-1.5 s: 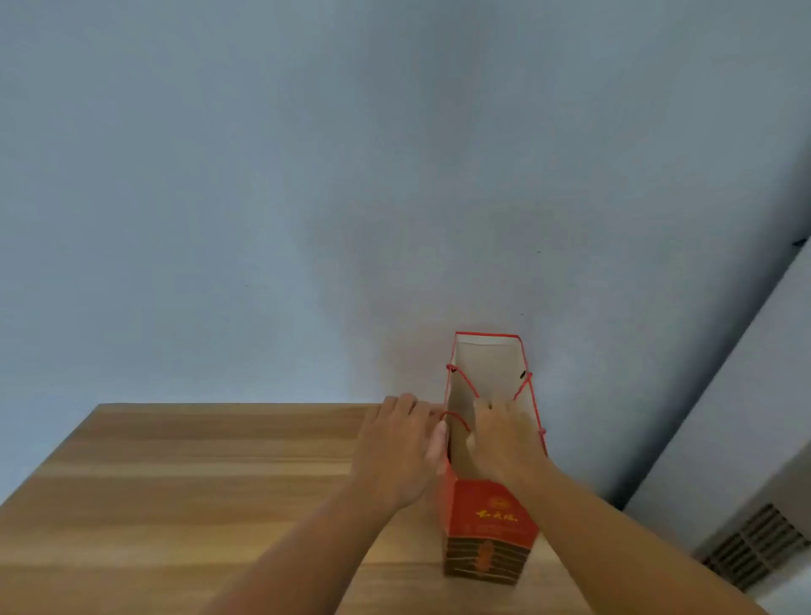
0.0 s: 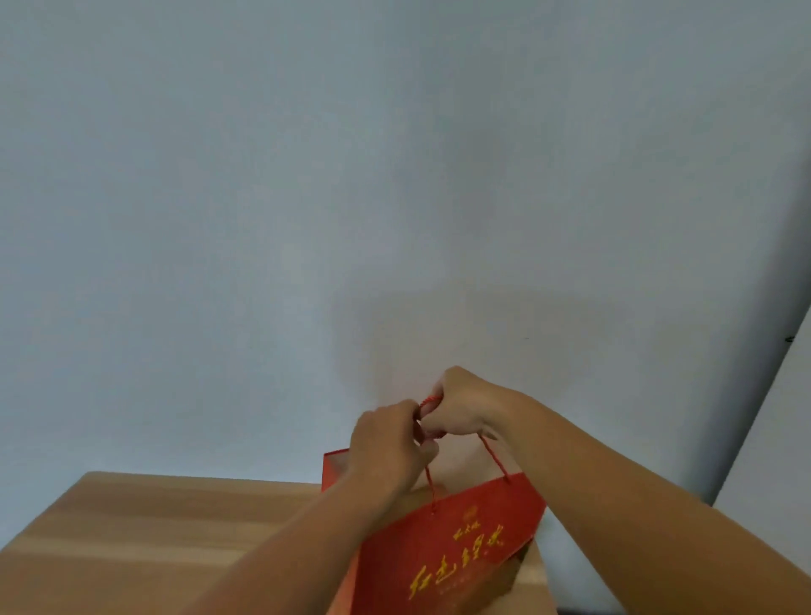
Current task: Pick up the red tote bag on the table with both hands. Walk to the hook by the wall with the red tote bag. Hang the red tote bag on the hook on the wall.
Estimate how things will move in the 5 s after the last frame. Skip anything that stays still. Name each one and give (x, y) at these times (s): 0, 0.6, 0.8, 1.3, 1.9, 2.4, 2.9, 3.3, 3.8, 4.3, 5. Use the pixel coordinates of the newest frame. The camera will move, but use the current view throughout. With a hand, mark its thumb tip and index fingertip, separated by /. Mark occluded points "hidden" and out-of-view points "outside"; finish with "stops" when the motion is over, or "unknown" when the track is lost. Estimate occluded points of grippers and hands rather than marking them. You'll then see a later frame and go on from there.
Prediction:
red paper tote bag: (437, 539) outside outside hidden hidden hidden hidden hidden outside outside outside
left hand: (431, 433)/(424, 425) (173, 567)/(186, 549) outside unknown
right hand: (437, 433)/(434, 433) (249, 512)/(262, 519) outside unknown

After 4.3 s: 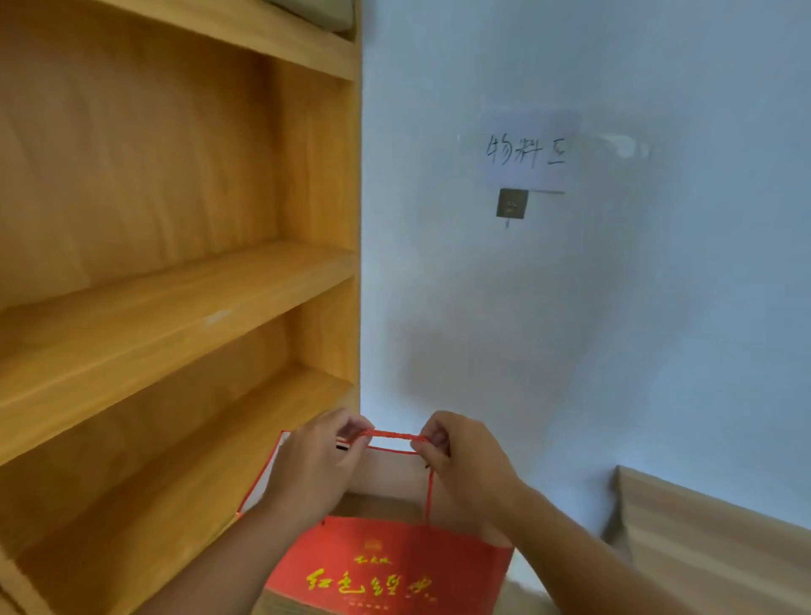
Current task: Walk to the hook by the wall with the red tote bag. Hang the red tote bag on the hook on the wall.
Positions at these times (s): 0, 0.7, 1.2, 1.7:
red paper tote bag: (380, 552) (491, 374) (468, 303) (489, 292)
left hand: (368, 439)/(371, 436) (471, 281)/(476, 277) (483, 235)/(483, 228) (499, 217)/(498, 215)
right hand: (415, 441)/(422, 450) (507, 278)/(509, 282) (497, 240)/(503, 243) (516, 219)/(520, 220)

